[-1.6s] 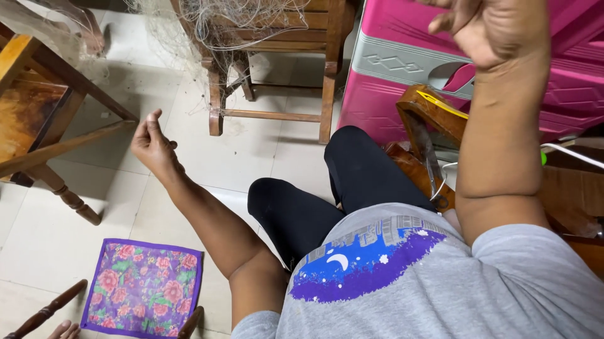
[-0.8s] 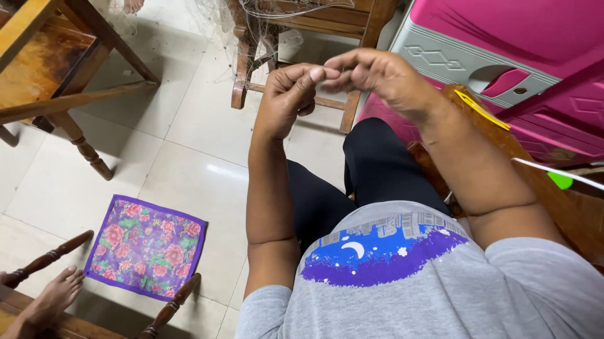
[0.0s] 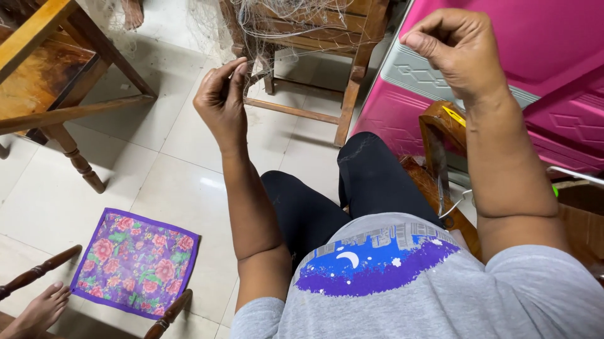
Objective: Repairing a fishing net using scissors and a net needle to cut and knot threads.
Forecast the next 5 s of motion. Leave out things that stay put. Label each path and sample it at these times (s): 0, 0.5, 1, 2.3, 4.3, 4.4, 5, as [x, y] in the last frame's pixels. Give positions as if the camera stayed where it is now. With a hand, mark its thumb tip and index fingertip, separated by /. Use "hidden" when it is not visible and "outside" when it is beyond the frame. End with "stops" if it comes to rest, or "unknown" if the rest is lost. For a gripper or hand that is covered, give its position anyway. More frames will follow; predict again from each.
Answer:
translucent fishing net: [288, 26] [280, 17] [286, 25] [257, 42] [286, 50] [282, 49] [266, 45]
left hand: [245, 66]/[245, 60] [258, 66]/[254, 59] [310, 73]/[315, 56] [347, 79]/[366, 81] [359, 82]/[357, 84] [357, 83]/[356, 84] [338, 83]/[337, 84]

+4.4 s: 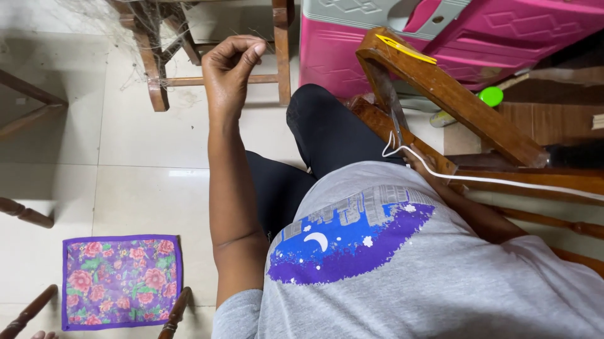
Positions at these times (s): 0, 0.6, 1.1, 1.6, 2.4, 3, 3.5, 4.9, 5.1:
translucent fishing net: [151, 24] [127, 24] [117, 45] [98, 59] [121, 36] [120, 36] [122, 24] [141, 48] [135, 54]
black-handled scissors: hidden hidden [459, 154] [449, 33] [199, 21] [201, 24] [250, 14] [235, 15] [236, 12]
left hand: [264, 44]/[263, 44] [240, 49]/[240, 51] [211, 68]/[216, 62] [214, 71]/[227, 70] [213, 49]/[221, 57] [211, 46]/[207, 53] [134, 95]/[156, 88] [169, 42]/[163, 39] [178, 64]/[165, 53]
right hand: [409, 147]/[417, 141] [400, 152]/[414, 165] [463, 153]/[453, 156] [468, 38]/[471, 36] [229, 49]/[219, 17] [220, 64]/[223, 27] [240, 48]/[243, 14] [230, 64]/[232, 34] [227, 48]/[237, 27]

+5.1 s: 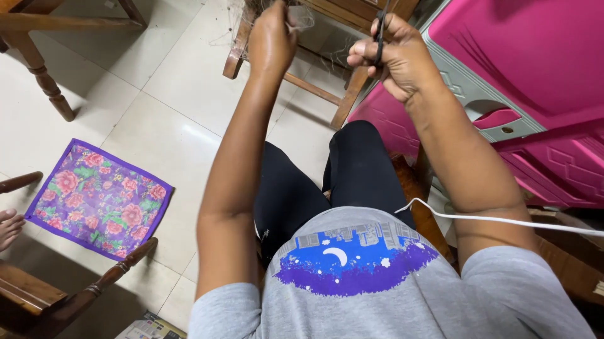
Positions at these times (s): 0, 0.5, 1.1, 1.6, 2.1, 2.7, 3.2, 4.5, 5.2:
translucent fishing net: [274, 14] [267, 25] [275, 31] [292, 12] [300, 8] [296, 11] [289, 15] [286, 12] [287, 5]
black-handled scissors: [382, 26] [380, 36] [380, 46] [390, 62] [405, 72] [413, 134] [391, 138] [385, 130] [387, 135]
left hand: [293, 41]/[291, 26] [327, 55]/[336, 53] [340, 72]/[344, 46] [345, 81]/[346, 60] [342, 82]/[340, 65] [331, 72]/[332, 44] [317, 85]/[326, 48] [322, 93]/[332, 56] [334, 94]/[343, 51]
right hand: [355, 50]/[375, 39] [352, 57]/[372, 44] [354, 59]/[372, 49] [362, 85]/[382, 71] [378, 106]/[396, 88] [406, 160]/[415, 146] [394, 167]/[396, 163] [386, 156]/[400, 157] [393, 169]/[395, 168]

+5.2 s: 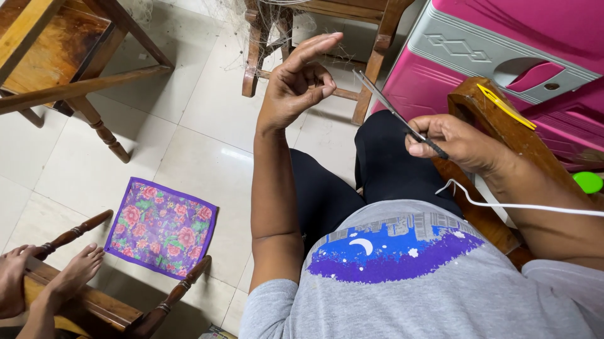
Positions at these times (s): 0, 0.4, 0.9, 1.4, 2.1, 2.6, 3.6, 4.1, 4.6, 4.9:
translucent fishing net: [272, 17] [272, 16] [273, 14] [272, 14] [261, 19] [258, 22] [253, 32] [256, 47] [252, 35] [258, 29]
black-handled scissors: [400, 118] [397, 115] [397, 111] [399, 110] [402, 108] [400, 105] [425, 98] [459, 85] [454, 69] [411, 102]
left hand: [334, 88]/[333, 45] [336, 89]/[335, 41] [342, 94]/[339, 44] [343, 96]/[337, 40] [341, 107]/[330, 32] [339, 111]/[334, 40] [343, 115]/[338, 44] [359, 128]/[367, 61] [365, 98]/[354, 32] [359, 83]/[343, 25]
right hand: [413, 151]/[416, 150] [404, 147]/[418, 149] [402, 143]/[414, 147] [402, 143]/[421, 144] [418, 140]/[430, 144] [411, 137]/[421, 141] [437, 129]/[453, 119] [477, 107]/[509, 93] [467, 113]/[464, 111] [423, 147]/[429, 151]

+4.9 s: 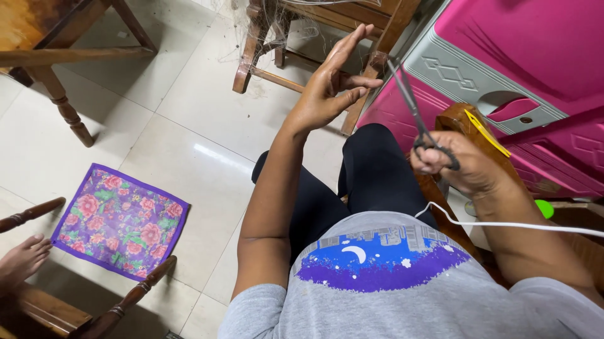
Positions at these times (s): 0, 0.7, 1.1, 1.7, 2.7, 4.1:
translucent fishing net: [278, 19] [289, 16] [288, 15] [294, 9] [293, 11] [303, 5]
black-handled scissors: [416, 113] [385, 108] [385, 112] [394, 119] [399, 116] [447, 17]
left hand: [371, 88]/[364, 29] [380, 84]/[376, 28] [370, 86]/[378, 28] [381, 77]/[380, 26] [379, 78]/[373, 26] [353, 84]/[349, 42]
right hand: [424, 157]/[427, 162] [389, 151]/[399, 168] [385, 150]/[400, 165] [407, 148]/[402, 169] [409, 148]/[408, 167] [400, 30]/[440, 4]

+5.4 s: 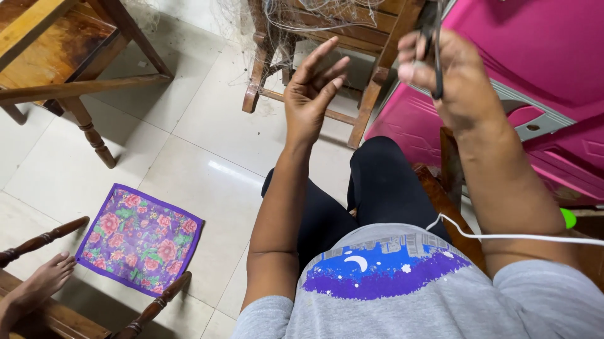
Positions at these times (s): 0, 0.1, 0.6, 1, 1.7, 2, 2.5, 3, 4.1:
black-handled scissors: [437, 42] [420, 64] [384, 116] [382, 119] [389, 123] [391, 123] [390, 119] [389, 119] [379, 124]
left hand: [342, 82]/[331, 45] [333, 78]/[318, 42] [325, 74]/[324, 55] [331, 79]/[325, 58] [334, 80]/[332, 63] [339, 77]/[341, 60] [341, 79]/[344, 58] [345, 80]/[348, 58] [348, 76]/[341, 50]
right hand: [403, 69]/[409, 40] [393, 105]/[395, 87] [375, 152]/[389, 153] [371, 148]/[389, 152] [379, 152]/[402, 156] [382, 149]/[405, 152] [379, 145]/[405, 146] [378, 143]/[409, 145] [375, 159]/[379, 158]

